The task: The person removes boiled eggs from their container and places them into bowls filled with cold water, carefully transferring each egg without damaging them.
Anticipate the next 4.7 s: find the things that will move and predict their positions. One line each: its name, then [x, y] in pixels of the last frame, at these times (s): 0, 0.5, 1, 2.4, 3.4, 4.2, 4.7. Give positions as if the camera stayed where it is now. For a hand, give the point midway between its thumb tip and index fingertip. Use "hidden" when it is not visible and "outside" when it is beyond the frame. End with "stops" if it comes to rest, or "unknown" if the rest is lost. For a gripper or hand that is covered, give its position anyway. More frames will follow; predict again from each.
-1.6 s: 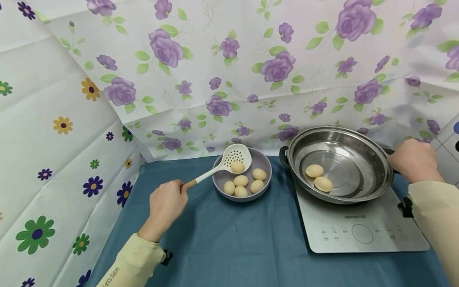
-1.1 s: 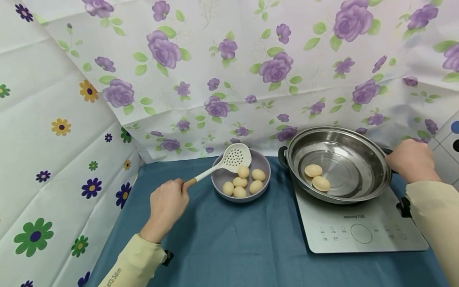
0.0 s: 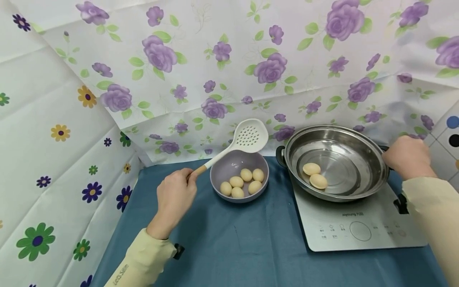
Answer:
white slotted spoon with wooden handle: [232, 147] [267, 143] [288, 154] [314, 177] [313, 175] [301, 167] [283, 153]
light brown egg: [318, 181] [318, 181] [318, 181] [341, 189] [330, 176] [321, 168] [302, 153]
left hand: [196, 174] [223, 167] [240, 169] [261, 177] [264, 182] [252, 179] [235, 170]

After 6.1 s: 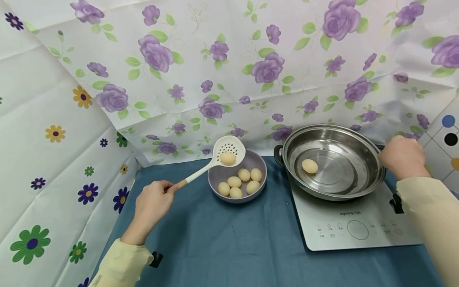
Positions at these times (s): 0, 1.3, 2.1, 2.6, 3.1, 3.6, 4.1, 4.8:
white slotted spoon with wooden handle: [213, 163] [214, 168] [215, 159] [227, 147] [269, 139] [289, 143] [293, 153] [305, 168]
light brown egg: [228, 159] [237, 172] [247, 165] stops
light brown egg: [310, 166] [310, 166] [310, 166] [310, 166] [310, 166] [310, 166] [314, 172] [325, 187]
left hand: [177, 186] [177, 190] [178, 183] [189, 172] [225, 161] [246, 160] [251, 168] [259, 173]

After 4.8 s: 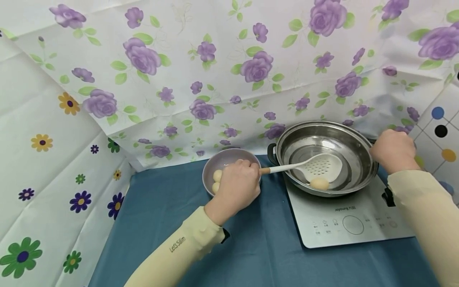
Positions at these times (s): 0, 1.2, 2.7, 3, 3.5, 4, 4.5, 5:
white slotted spoon with wooden handle: [298, 166] [305, 173] [246, 151] [227, 155] [211, 168] [205, 171] [204, 169] [194, 162]
light brown egg: [319, 184] [335, 177] [272, 146] [250, 148] [233, 162] [226, 171] [228, 180] [228, 180]
left hand: [252, 173] [255, 181] [204, 172] [188, 178] [174, 189] [167, 194] [167, 192] [161, 194]

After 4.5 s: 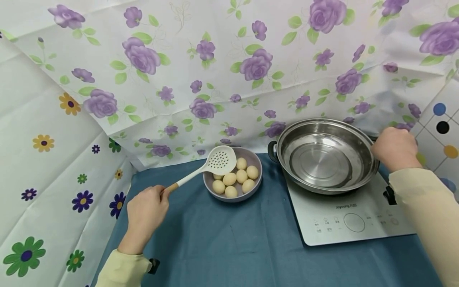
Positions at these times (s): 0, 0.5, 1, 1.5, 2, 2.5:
white slotted spoon with wooden handle: [204, 168] [194, 161] [177, 178] [178, 185] [182, 187] [183, 186]
left hand: [167, 191] [162, 193] [155, 209] [162, 214] [172, 220] [179, 224]

